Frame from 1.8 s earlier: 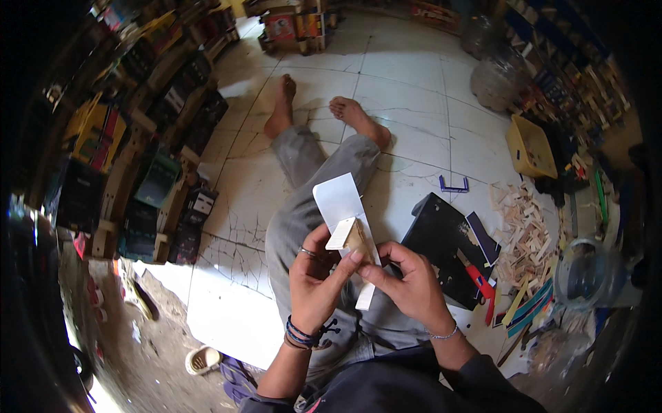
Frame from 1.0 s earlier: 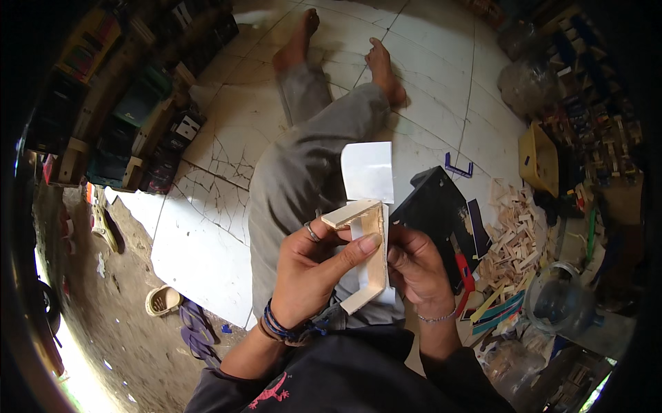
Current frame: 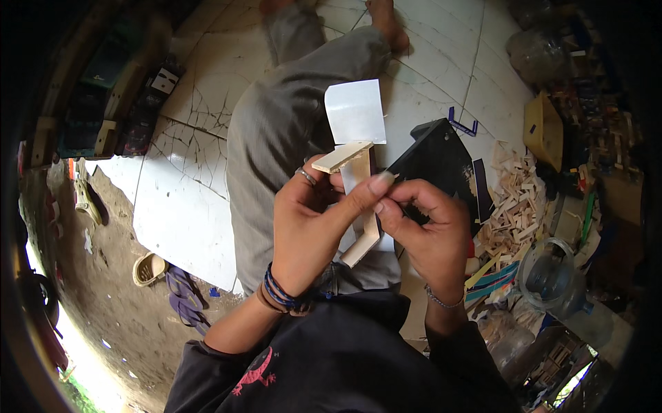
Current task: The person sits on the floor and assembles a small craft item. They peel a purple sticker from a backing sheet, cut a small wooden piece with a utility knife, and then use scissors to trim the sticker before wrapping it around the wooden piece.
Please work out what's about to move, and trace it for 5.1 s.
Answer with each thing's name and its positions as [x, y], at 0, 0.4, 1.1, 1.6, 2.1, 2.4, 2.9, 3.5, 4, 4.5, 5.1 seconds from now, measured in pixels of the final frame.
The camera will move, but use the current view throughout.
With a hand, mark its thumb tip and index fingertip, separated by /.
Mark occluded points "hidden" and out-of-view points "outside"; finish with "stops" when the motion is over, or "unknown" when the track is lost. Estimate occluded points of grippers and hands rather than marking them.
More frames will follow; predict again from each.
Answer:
wooden U-shaped piece with purple sticker: [360, 186] [360, 182] [357, 174] [357, 168] [355, 165] [358, 166] [357, 162] [366, 168] [374, 168] [379, 161] [381, 154]
left hand: [375, 184]/[364, 166] [372, 171]/[365, 161] [374, 178]/[362, 161] [381, 186]/[368, 160] [375, 149]/[360, 135] [366, 144]/[365, 134] [376, 147]/[367, 133] [364, 151]/[365, 138] [376, 144]/[378, 135] [380, 133]/[383, 129] [382, 129]/[381, 123]
right hand: [377, 204]/[383, 193] [381, 213]/[378, 201] [371, 216]/[376, 198] [371, 210]/[378, 196] [367, 204]/[377, 189] [367, 206]/[377, 192] [369, 202]/[379, 186] [352, 204]/[389, 133] [353, 250]/[398, 145] [359, 268]/[400, 169] [400, 225]/[412, 188]

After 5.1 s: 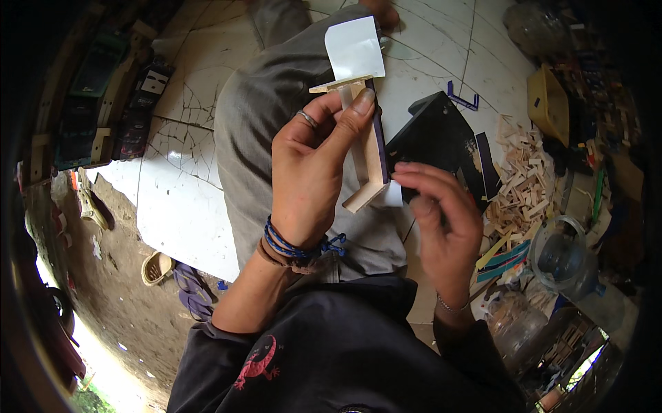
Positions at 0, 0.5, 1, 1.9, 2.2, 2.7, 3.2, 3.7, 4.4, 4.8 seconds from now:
wooden U-shaped piece with purple sticker: [367, 129] [382, 140] [382, 124] [371, 113] [368, 122] [360, 125] [353, 126] [356, 129] [346, 133] [339, 130]
left hand: [364, 101]/[366, 97] [389, 125]/[381, 106] [404, 153]/[391, 129] [397, 123]/[392, 112] [387, 112]/[374, 93] [355, 138]/[367, 110] [352, 143]/[356, 119] [352, 146]/[351, 124] [346, 142]/[342, 120] [337, 136]/[337, 115]
right hand: [395, 204]/[405, 163] [393, 189]/[399, 175] [396, 179]/[401, 168] [382, 173]/[395, 165] [374, 173]/[386, 166] [364, 188]/[357, 186] [359, 184]/[364, 176] [354, 117]/[363, 95] [356, 106]/[348, 88] [344, 104]/[338, 90]

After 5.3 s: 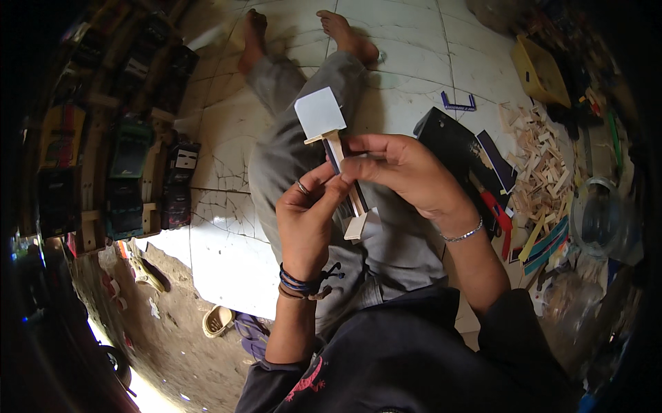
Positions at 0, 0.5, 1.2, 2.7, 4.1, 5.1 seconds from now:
wooden U-shaped piece with purple sticker: [340, 170] [362, 184] [360, 181] [359, 176] [356, 166] [358, 165]
left hand: [345, 178]/[342, 160] [365, 194]/[368, 177] [354, 179]/[362, 173] [370, 204]/[369, 196] [366, 184]/[369, 188] [370, 195]/[376, 180]
right hand: [349, 157]/[336, 162] [365, 155]/[342, 154] [363, 153]/[345, 152] [356, 149]/[344, 148] [352, 143]/[342, 139] [363, 140]/[341, 149]

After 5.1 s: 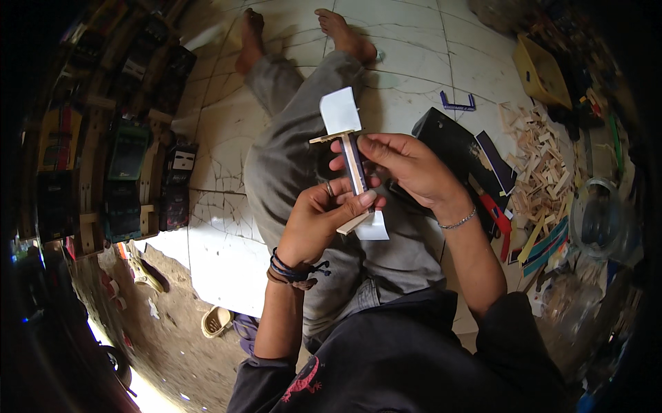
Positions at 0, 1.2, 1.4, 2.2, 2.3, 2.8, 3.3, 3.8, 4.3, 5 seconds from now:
wooden U-shaped piece with purple sticker: [354, 168] [364, 175] [365, 179] [361, 201] [362, 201] [362, 206] [357, 208] [342, 181] [361, 198] [379, 211]
left hand: [367, 198]/[373, 183] [369, 204]/[362, 189] [369, 202]/[352, 165] [354, 207]/[339, 179] [354, 208]/[339, 181] [354, 205]/[347, 183] [346, 207]/[342, 187] [347, 204]/[353, 198] [357, 220]/[352, 170] [373, 214]/[360, 163]
right hand: [359, 143]/[337, 152] [375, 169]/[366, 147] [378, 173]/[372, 155] [383, 192]/[383, 176] [383, 193]/[386, 178] [403, 181]/[402, 160] [409, 187]/[407, 179] [364, 220]/[357, 205] [388, 217]/[373, 203] [398, 169]/[394, 153]

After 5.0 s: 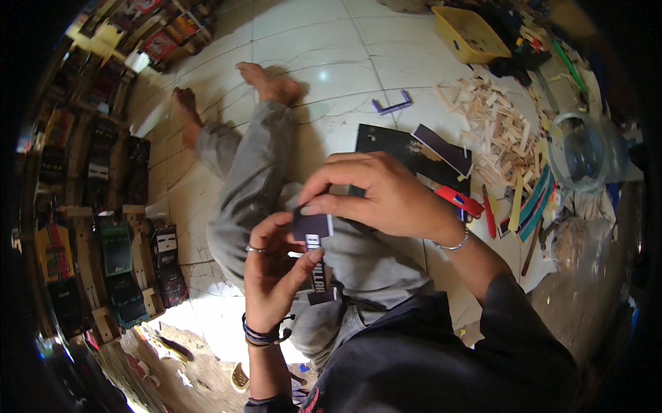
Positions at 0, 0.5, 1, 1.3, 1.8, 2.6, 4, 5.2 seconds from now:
wooden U-shaped piece with purple sticker: [316, 253] [317, 231] [318, 229] [325, 226] [328, 232] [299, 244] [279, 250] [287, 254]
scissors with black and pink handles: hidden hidden hidden hidden hidden [328, 246] [277, 260] [282, 255]
left hand: [316, 255]/[288, 215] [305, 222]/[279, 193] [305, 220]/[271, 185] [307, 221]/[294, 201] [304, 218]/[298, 202] [284, 244]/[276, 226] [267, 255]/[265, 234] [273, 253]/[274, 236]
right hand: [315, 213]/[308, 199] [433, 173]/[433, 160] [495, 204]/[496, 199] [471, 219]/[475, 217] [474, 223]/[476, 225] [356, 273]/[360, 230] [324, 286]/[328, 244] [332, 274]/[337, 247]

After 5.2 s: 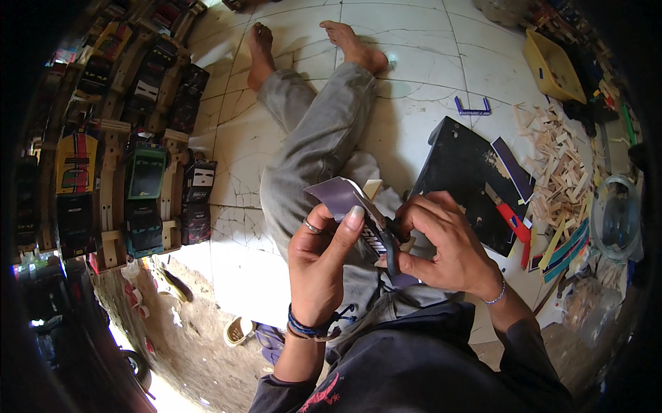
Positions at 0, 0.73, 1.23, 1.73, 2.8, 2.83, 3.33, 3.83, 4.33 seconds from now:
wooden U-shaped piece with purple sticker: [361, 224] [364, 222] [368, 226] [372, 229] [373, 231] [373, 229] [364, 220] [363, 227] [375, 236]
scissors with black and pink handles: [380, 226] [384, 222] [384, 219] [384, 217] [466, 178] stops
left hand: [346, 219]/[350, 201] [360, 223]/[361, 202] unknown
right hand: [395, 258]/[409, 231] [395, 259]/[413, 226] [398, 252]/[414, 228] [397, 254]/[413, 232] [471, 193]/[483, 185] [474, 192]/[486, 185] [443, 205]/[447, 188] [383, 243]/[386, 226] [380, 249]/[382, 236]

